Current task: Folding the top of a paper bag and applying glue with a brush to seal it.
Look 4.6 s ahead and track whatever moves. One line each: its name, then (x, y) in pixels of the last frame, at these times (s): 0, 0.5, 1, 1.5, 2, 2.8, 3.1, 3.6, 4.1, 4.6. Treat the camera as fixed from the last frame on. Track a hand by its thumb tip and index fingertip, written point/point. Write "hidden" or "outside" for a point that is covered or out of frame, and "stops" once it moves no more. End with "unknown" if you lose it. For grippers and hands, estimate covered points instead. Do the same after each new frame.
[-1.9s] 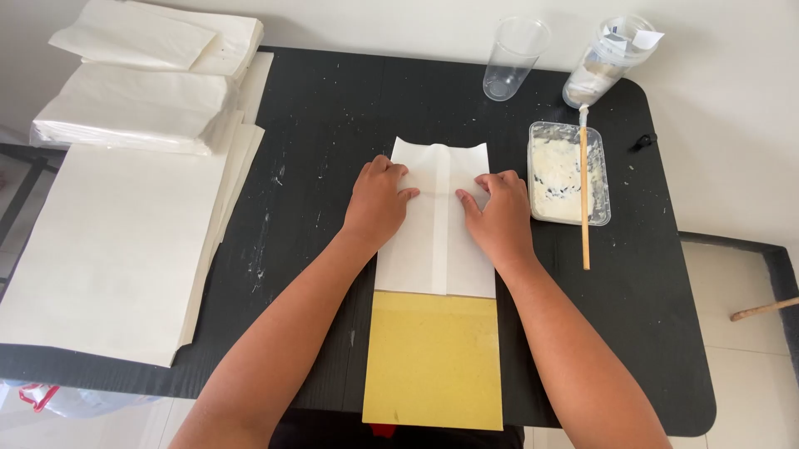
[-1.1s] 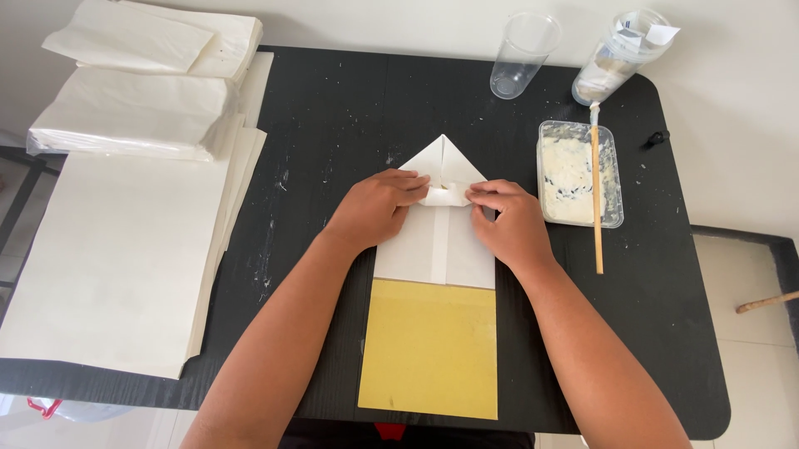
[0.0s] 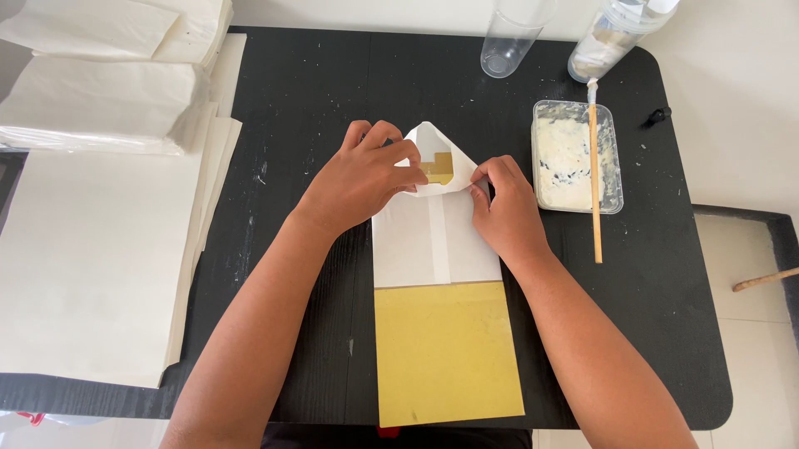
white paper bag with yellow insert: (439, 272) (443, 276) (438, 285) (439, 286) stops
left hand: (413, 188)/(415, 185) (422, 189)/(415, 187) (436, 206)/(428, 188) (435, 213)/(439, 201) (439, 252)/(424, 229) (449, 296)/(423, 236) (415, 249)/(407, 204) (421, 279)/(424, 229) (432, 282)/(429, 230) (420, 293)/(423, 239)
right hand: (476, 187)/(477, 184) (478, 184)/(480, 186) (466, 190)/(468, 194) (464, 192)/(465, 199) (466, 198)/(460, 198) (438, 196)/(424, 167) (443, 192)/(430, 162) (435, 199)/(426, 170) (432, 201)/(426, 172) (429, 206)/(425, 173)

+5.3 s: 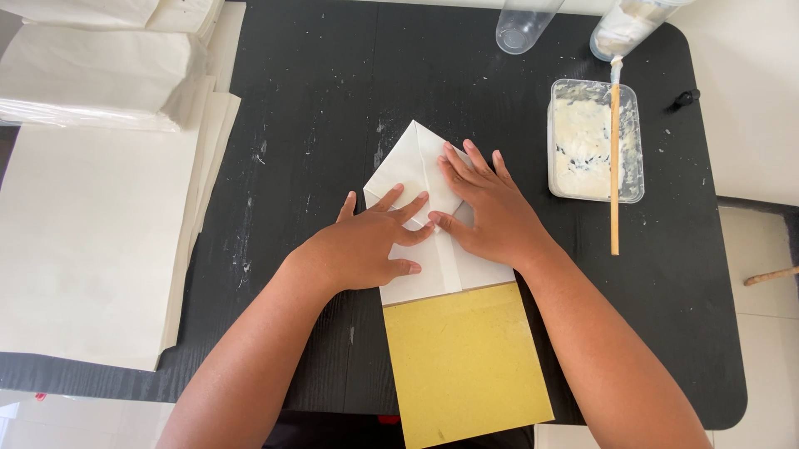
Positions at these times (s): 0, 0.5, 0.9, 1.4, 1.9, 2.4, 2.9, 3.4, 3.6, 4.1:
white paper bag with yellow insert: (447, 282) (447, 282) (448, 282) (446, 280) (420, 270) (433, 272) (439, 282) stops
left hand: (420, 270)/(429, 237) (421, 204)/(425, 177) (453, 220)/(445, 146) (455, 245)/(456, 139) (440, 236)/(447, 132) (447, 233)/(448, 148) (450, 190)/(441, 124) (430, 209)/(420, 133) (446, 218)/(443, 149) (422, 209)/(438, 174)
right hand: (429, 213)/(437, 161) (426, 228)/(438, 163) (429, 214)/(438, 162) (439, 211)/(460, 150) (432, 211)/(470, 153) (427, 212)/(457, 151) (423, 228)/(448, 160) (424, 225)/(454, 160) (421, 228)/(453, 158) (471, 203)/(449, 179)

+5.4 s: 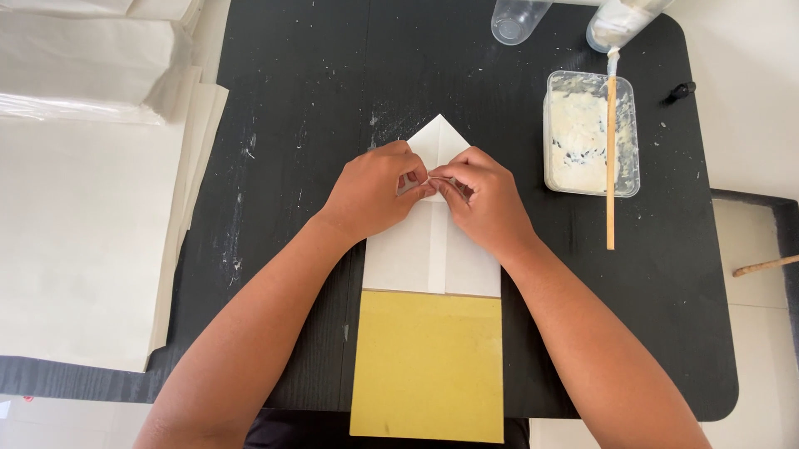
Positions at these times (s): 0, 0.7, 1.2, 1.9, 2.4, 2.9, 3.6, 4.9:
white paper bag with yellow insert: (432, 279) (433, 280) (433, 279) (423, 266) (444, 251) (445, 252) (476, 276) (467, 282)
left hand: (425, 194)/(422, 185) (434, 179)/(434, 173) (434, 176)/(425, 164) (436, 159)/(409, 126) (426, 167)/(402, 103) (428, 165)/(409, 97) (445, 198)/(438, 146) (418, 159)/(413, 148)
right hand: (437, 181)/(431, 178) (452, 173)/(471, 153) (457, 174)/(476, 154) (466, 157)/(476, 123) (459, 159)/(500, 108) (458, 165)/(501, 109) (455, 166)/(490, 160) (443, 176)/(478, 166)

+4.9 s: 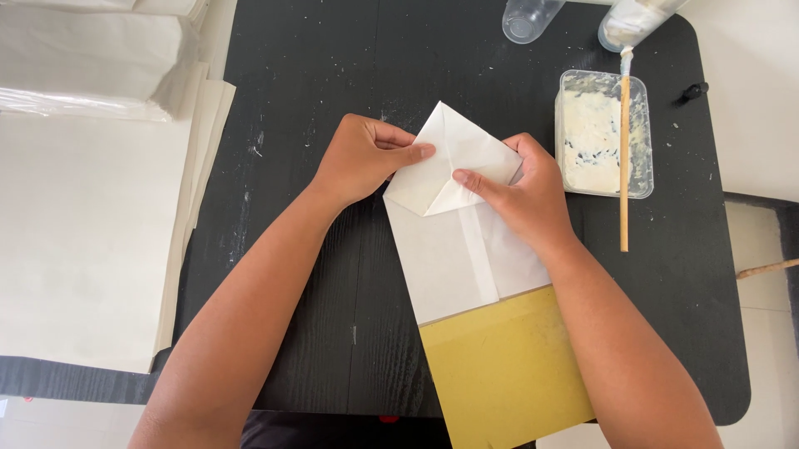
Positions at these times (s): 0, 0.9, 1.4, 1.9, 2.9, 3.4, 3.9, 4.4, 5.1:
white paper bag with yellow insert: (479, 282) (477, 289) (479, 288) (479, 288) (482, 283) (479, 282) (476, 275) (455, 267) (453, 264)
left hand: (431, 156)/(425, 145) (455, 162)/(469, 155) (456, 162)/(461, 158) (458, 173)/(451, 137) (433, 143)/(432, 147) (436, 148)/(429, 146) (452, 157)/(430, 120) (442, 181)/(442, 168) (444, 178)/(436, 165)
right hand: (455, 174)/(490, 164) (453, 171)/(490, 163) (461, 164)/(497, 157) (489, 152)/(496, 155) (472, 164)/(509, 149) (470, 160)/(507, 150) (477, 148)/(515, 138) (481, 163)/(475, 143) (619, 141)/(666, 107)

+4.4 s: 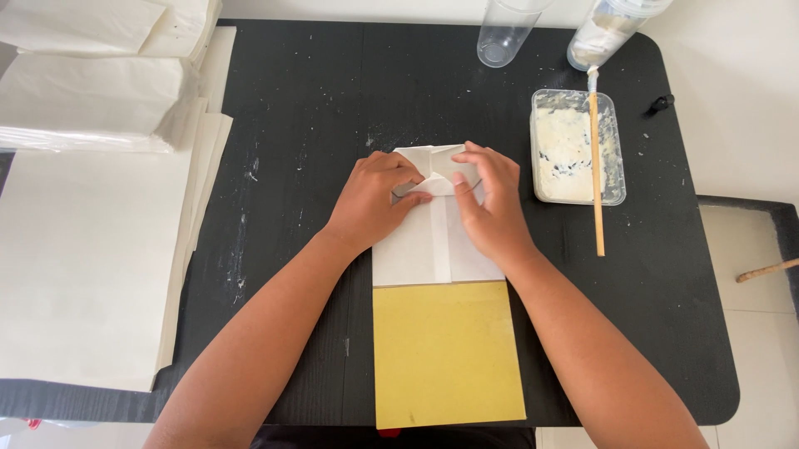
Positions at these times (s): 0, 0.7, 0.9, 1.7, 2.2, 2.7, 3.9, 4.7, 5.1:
long wooden glue brush: (595, 162) (595, 162) (603, 162) (748, 148) (695, 140) (688, 150) (718, 144) (700, 113) (726, 120)
left hand: (425, 197)/(424, 185) (427, 194)/(419, 182) (428, 194)/(421, 180) (428, 194)/(432, 164) stops
right hand: (458, 178)/(453, 161) (585, 153)/(626, 121) (601, 168)/(606, 132) (749, 144)/(722, 128) (719, 134)/(675, 132) (620, 133)/(621, 132) (599, 158)/(614, 148) (605, 147)/(598, 136) (618, 143)/(611, 129)

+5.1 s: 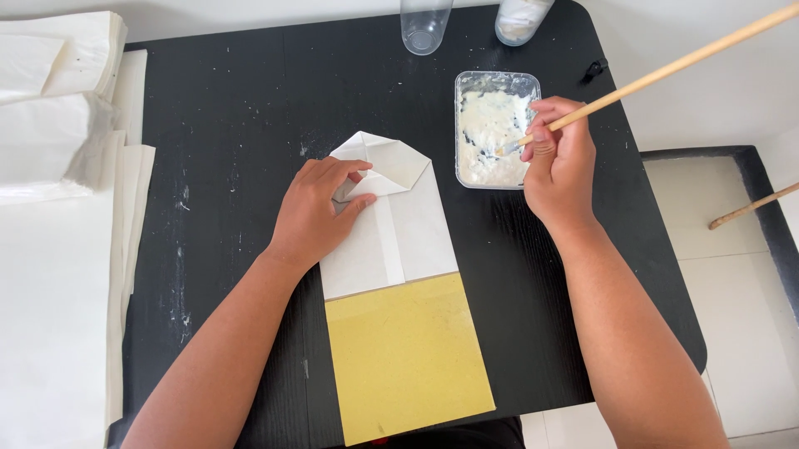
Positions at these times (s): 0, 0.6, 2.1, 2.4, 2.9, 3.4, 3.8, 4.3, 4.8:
long wooden glue brush: (643, 82) (646, 84) (640, 111) (621, 97) (624, 85) (624, 95) (638, 117) (640, 121) (642, 113)
right hand: (544, 120)/(536, 107) (553, 117)/(548, 107) (521, 126)/(522, 129) (523, 124)/(522, 132) (537, 122)/(533, 131) (532, 125)/(526, 132) (538, 131)/(533, 127) (534, 137)/(531, 130) (548, 134)/(548, 122)

